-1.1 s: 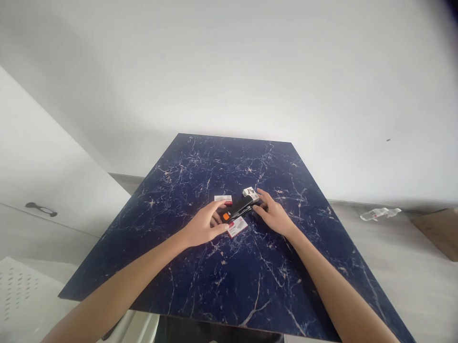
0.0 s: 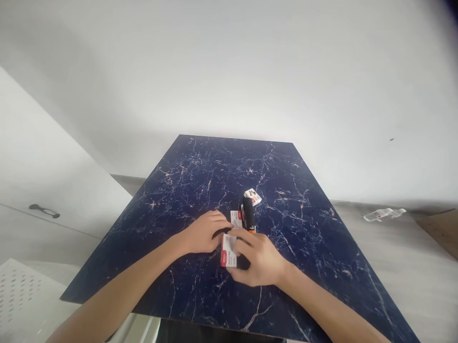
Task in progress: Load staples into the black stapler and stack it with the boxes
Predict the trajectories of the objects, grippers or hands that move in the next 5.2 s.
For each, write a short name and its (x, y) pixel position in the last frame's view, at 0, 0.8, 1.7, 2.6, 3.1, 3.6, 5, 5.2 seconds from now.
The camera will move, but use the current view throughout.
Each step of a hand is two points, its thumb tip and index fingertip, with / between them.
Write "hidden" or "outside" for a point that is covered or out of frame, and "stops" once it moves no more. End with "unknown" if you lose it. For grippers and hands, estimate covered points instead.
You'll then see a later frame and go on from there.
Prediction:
black stapler with orange button: (248, 214) (248, 214) (247, 219) (249, 218) (249, 218) (313, 200) (329, 196) (327, 200)
red and white staple box: (229, 251) (238, 220) (237, 223) (236, 224) (238, 224) (302, 206) (314, 206) (314, 206)
red and white staple box: (236, 219) (238, 231) (237, 233) (236, 236) (238, 236) (299, 213) (313, 213) (313, 213)
small white box with pictures: (253, 196) (250, 196) (233, 203) (238, 205) (238, 204) (295, 192) (306, 192) (306, 192)
left hand: (223, 230)/(236, 227) (237, 235)/(239, 215) (239, 238)/(239, 205) (233, 238)/(240, 208) (235, 240)/(239, 209) (302, 221)/(297, 195) (303, 193)/(300, 183) (268, 205)/(275, 201)
right hand: (232, 265)/(235, 258) (258, 208)/(245, 191) (255, 204)/(253, 198) (245, 238)/(252, 204) (249, 240)/(255, 203) (308, 210)/(314, 192) (333, 201)/(342, 188) (274, 205)/(271, 189)

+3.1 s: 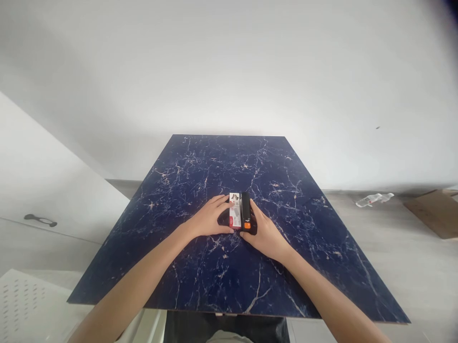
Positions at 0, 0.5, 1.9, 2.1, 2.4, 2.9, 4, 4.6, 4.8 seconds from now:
black stapler with orange button: (245, 211) (305, 190) (319, 185) (317, 189) stops
red and white staple box: (235, 217) (294, 196) (306, 196) stops
red and white staple box: (235, 229) (293, 203) (305, 202) stops
small white box with pictures: (235, 199) (288, 183) (299, 183) stops
left hand: (233, 233)/(236, 204) (295, 210)/(290, 187) (295, 184)/(292, 175) (263, 197)/(270, 194) (239, 204)/(248, 198) (242, 210)/(244, 212) (246, 205)/(245, 182) (248, 205)/(249, 185) (249, 205)/(250, 187)
right hand: (247, 232)/(251, 197) (300, 200)/(306, 183) (322, 189)/(331, 177) (268, 198)/(265, 182) (240, 201)/(231, 188) (245, 211)/(231, 200) (244, 207)/(233, 194) (243, 208)/(229, 198) (242, 207)/(227, 197)

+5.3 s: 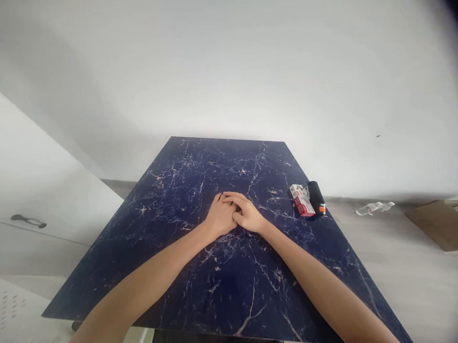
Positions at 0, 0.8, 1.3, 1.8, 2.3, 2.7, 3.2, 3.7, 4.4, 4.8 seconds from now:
black stapler with orange button: (316, 197) (316, 197) (316, 197) (318, 197) (260, 196) (171, 194) (174, 192) (166, 190) stops
red and white staple box: (304, 205) (304, 205) (304, 205) (305, 204) (250, 206) (160, 208) (158, 203) hidden hidden hidden
red and white staple box: (303, 212) (303, 212) (303, 212) (304, 212) (250, 215) (159, 218) (157, 216) (155, 212) hidden hidden
small white box with pictures: (297, 191) (297, 191) (297, 191) (298, 190) (247, 191) (164, 192) (165, 191) (153, 189) stops
left hand: (238, 213)/(240, 210) (235, 214)/(238, 201) (247, 211)/(242, 189) (243, 209)/(247, 199) (200, 198)/(209, 189) (157, 193)/(164, 189) (171, 205)/(172, 191) (161, 196)/(161, 188) (164, 196)/(160, 190) (166, 197)/(160, 195)
right hand: (238, 214)/(223, 202) (236, 212)/(226, 195) (248, 191)/(243, 187) (307, 191)/(315, 190) (253, 193)/(259, 197) (168, 186)/(180, 195) (184, 175)/(179, 180) (187, 191)/(184, 190) (201, 175)/(196, 174) (191, 184)/(192, 177)

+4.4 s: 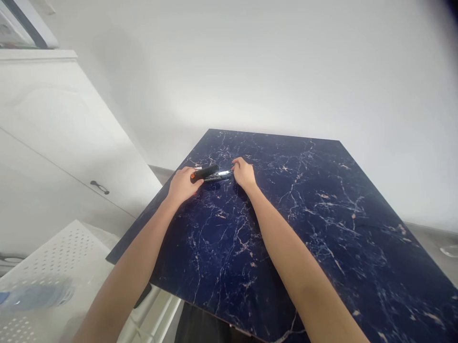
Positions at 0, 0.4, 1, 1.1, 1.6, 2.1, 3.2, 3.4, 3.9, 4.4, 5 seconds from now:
red and white staple box: hidden hidden hidden (188, 187) (202, 180) (206, 189) (210, 186) stops
left hand: (202, 180)/(199, 174) (204, 180)/(199, 179) (203, 185)/(198, 176) (198, 194)/(195, 181) (204, 184)/(204, 168) (205, 196)/(208, 175) (266, 203)/(261, 208) (264, 204)/(261, 209) (268, 204)/(273, 201) stops
right hand: (239, 165)/(234, 163) (228, 172)/(229, 166) (226, 173)/(220, 169) (226, 175)/(222, 172) (232, 179)/(231, 164) (225, 180)/(221, 166) (272, 203)/(264, 193) stops

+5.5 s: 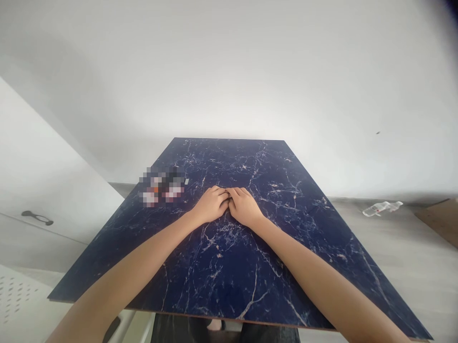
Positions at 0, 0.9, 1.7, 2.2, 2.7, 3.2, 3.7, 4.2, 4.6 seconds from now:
black stapler with orange button: (167, 182) (167, 182) (202, 194) (214, 201) (218, 192) (217, 190) (216, 187) stops
red and white staple box: (174, 192) (174, 192) (202, 210) (213, 224) stops
red and white staple box: (150, 198) (150, 198) (175, 215) (184, 220) stops
small white box with pictures: (156, 181) (156, 181) (184, 189) (206, 195) (207, 183) stops
silver strip of staples: (187, 181) (187, 181) (215, 198) (228, 212) (228, 212) (228, 212) (228, 212) (226, 212) (227, 205)
left hand: (229, 200)/(235, 197) (152, 158)/(155, 157) (201, 187)/(208, 189) (208, 210)/(214, 184) (207, 192)/(210, 185) (209, 197)/(210, 178) (206, 194)/(208, 183) stops
right hand: (233, 199)/(226, 192) (231, 199)/(225, 194) (228, 198)/(224, 193) (229, 205)/(221, 194) (229, 198)/(228, 195) (231, 197)/(229, 192) (243, 189)/(239, 187) (229, 213)/(220, 215) (229, 206)/(227, 205)

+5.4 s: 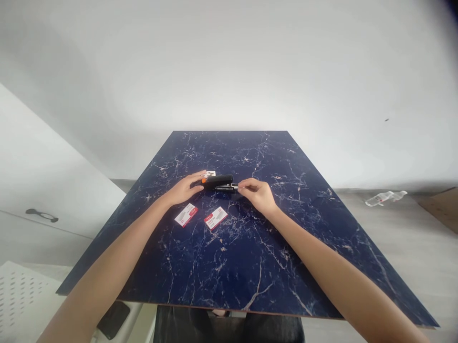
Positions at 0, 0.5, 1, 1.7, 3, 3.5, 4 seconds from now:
silver strip of staples: (235, 187) (243, 179) (236, 189) (235, 190) stops
left hand: (204, 186)/(209, 176) (204, 191)/(206, 186) stops
right hand: (240, 188)/(240, 186) (246, 183)/(245, 182) (242, 191)/(239, 190) (244, 192)/(238, 192) (242, 190)/(236, 192) (241, 191)/(235, 191) (241, 192)/(233, 195)

